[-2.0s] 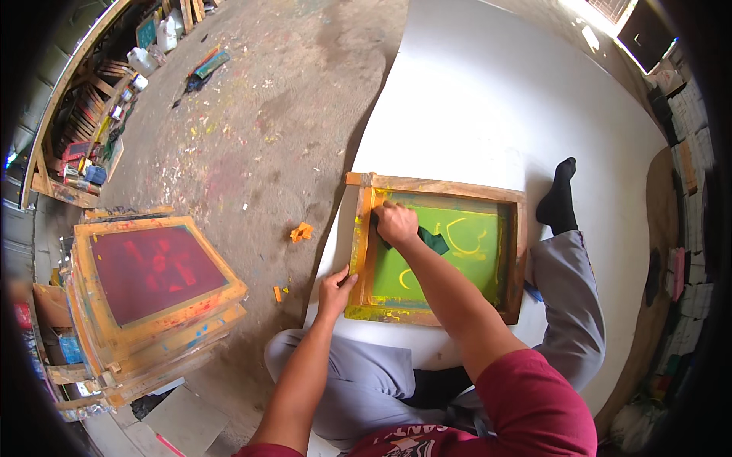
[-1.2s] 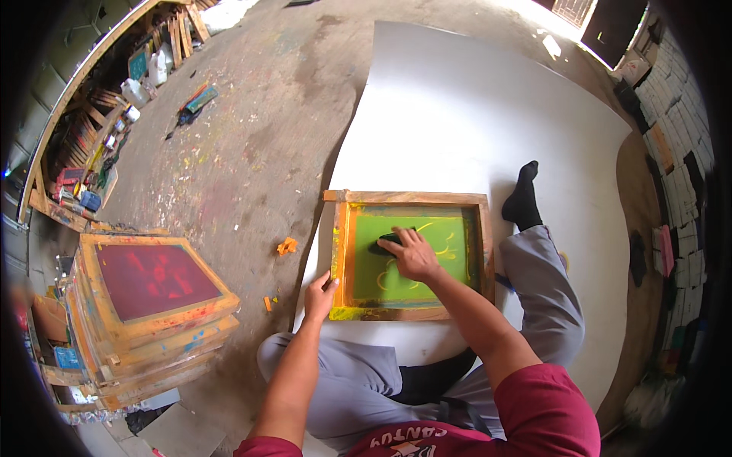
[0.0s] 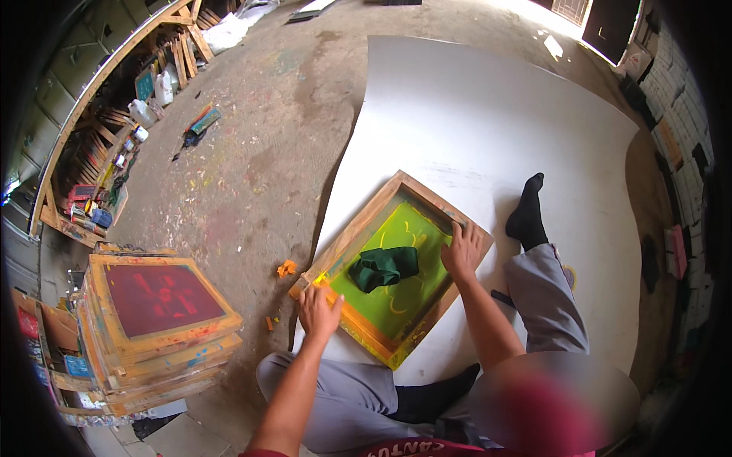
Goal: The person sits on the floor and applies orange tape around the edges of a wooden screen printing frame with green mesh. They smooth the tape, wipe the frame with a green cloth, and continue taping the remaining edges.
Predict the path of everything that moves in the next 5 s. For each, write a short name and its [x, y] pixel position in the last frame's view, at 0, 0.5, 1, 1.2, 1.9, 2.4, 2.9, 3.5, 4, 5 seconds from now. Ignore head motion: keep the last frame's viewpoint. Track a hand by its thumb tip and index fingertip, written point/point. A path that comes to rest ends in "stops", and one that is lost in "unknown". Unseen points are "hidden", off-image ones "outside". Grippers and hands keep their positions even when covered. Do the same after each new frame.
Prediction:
orange tape roll: hidden hidden hidden hidden hidden [518, 280] [521, 277] [519, 273] [465, 305] [411, 291]
left hand: [341, 298]/[328, 294] [329, 273]/[319, 259] [341, 304]/[323, 298] [345, 303]/[323, 291] [398, 303]/[390, 275] [442, 261]/[433, 257] [438, 260]/[429, 258] [462, 252]/[471, 246] [425, 264]/[447, 268] [387, 279]/[384, 281]
right hand: [447, 243]/[457, 221] [453, 276]/[476, 262] [441, 250]/[451, 228] [454, 239]/[460, 221] [474, 253]/[481, 239] [534, 278]/[539, 271] [525, 291]/[522, 290] [545, 291]/[539, 285] [493, 321]/[489, 313] [429, 277]/[431, 283]

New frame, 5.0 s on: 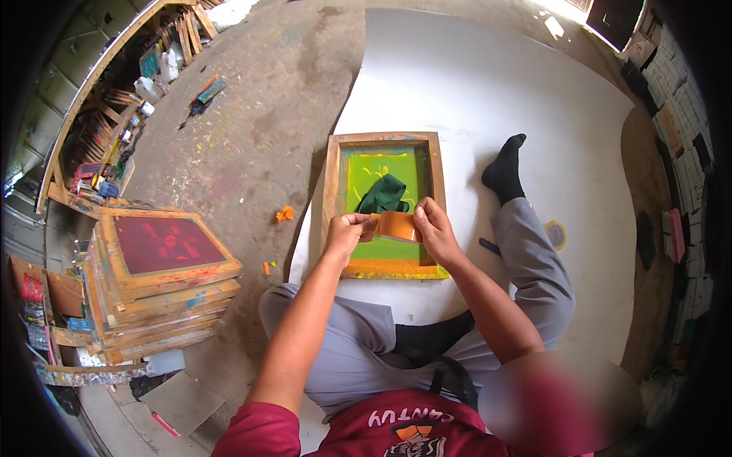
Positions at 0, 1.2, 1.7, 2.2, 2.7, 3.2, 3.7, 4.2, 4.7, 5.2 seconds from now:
wooden screen printing frame with green mesh: [383, 203] [373, 216] [396, 202] [403, 202] [403, 202] [402, 202] [412, 221] stops
dark green cloth: [383, 195] [383, 195] [383, 195] [383, 195] [383, 195] [383, 195] [383, 195] [402, 197] [422, 171] [422, 171]
orange tape roll: [398, 226] [356, 239] [361, 249] [404, 236] [426, 225] [403, 232] [377, 251] [381, 252] [410, 241] [470, 251]
blue utility knife: [488, 246] [488, 246] [488, 246] [483, 247] [504, 208] [504, 218] stops
left hand: [376, 217]/[374, 220] [336, 238]/[334, 236] [336, 232]/[334, 229] [372, 229]/[370, 228] [387, 224]/[384, 223] [367, 232]/[366, 232] [353, 248]/[351, 247] [362, 256]/[361, 255] [385, 235]/[385, 236] [350, 234]/[349, 234]
right hand: [412, 209]/[416, 217] [394, 294]/[382, 280] [363, 287]/[368, 265] [482, 253]/[489, 245] [494, 214]/[502, 210] [421, 265]/[431, 248] [416, 280]/[428, 261] [412, 204]/[409, 197] [409, 264]/[420, 236] [460, 261]/[457, 238]

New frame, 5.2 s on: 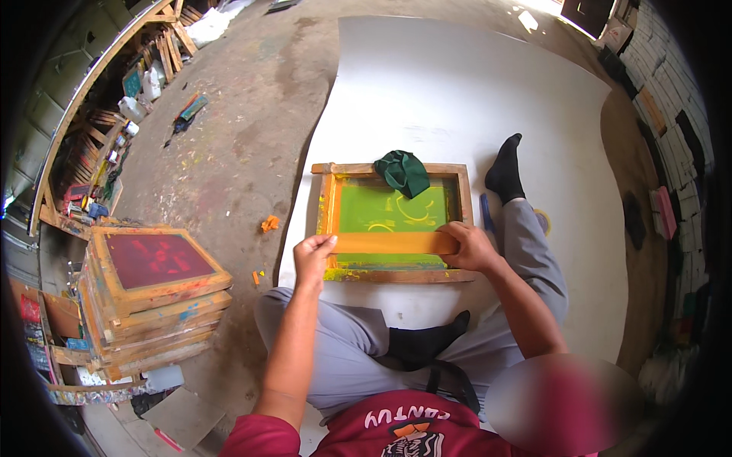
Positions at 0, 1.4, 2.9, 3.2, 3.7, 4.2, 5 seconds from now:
orange tape roll: [450, 242] [485, 268] [486, 267] [493, 267] stops
blue utility knife: [486, 213] [486, 213] [486, 213] [486, 213] [483, 203] [489, 233] [470, 273]
strip of orange tape: [387, 243] [399, 276] stops
left hand: [334, 237]/[334, 238] [329, 272]/[324, 266] stops
right hand: [444, 256]/[440, 233] [479, 283]/[484, 267] [469, 280]/[476, 264] [450, 286]/[465, 271] [479, 219]/[481, 213] [489, 242]/[496, 229] [471, 284]/[472, 267]

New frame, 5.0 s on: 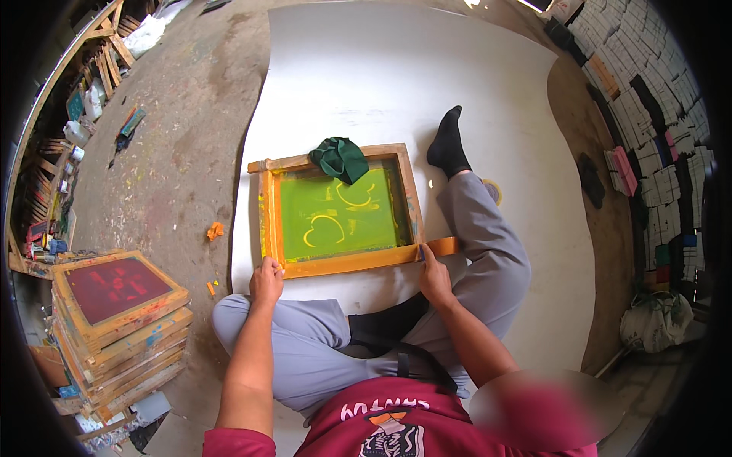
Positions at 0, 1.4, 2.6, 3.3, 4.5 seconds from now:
orange tape roll: [445, 246] [443, 248] [433, 177] stops
blue utility knife: [422, 252] [438, 234] [421, 210] [428, 203] [428, 203]
strip of orange tape: [350, 262] [354, 261] [346, 263] [332, 244] [343, 244]
left hand: [281, 271]/[274, 266] [281, 270]/[274, 265] [276, 268]/[267, 265] [259, 246]/[249, 239] [269, 249]/[267, 249]
right hand: [425, 263]/[424, 246] [437, 243]/[445, 240] [414, 212]/[420, 203] [404, 241]/[404, 232] [419, 230]/[423, 226]

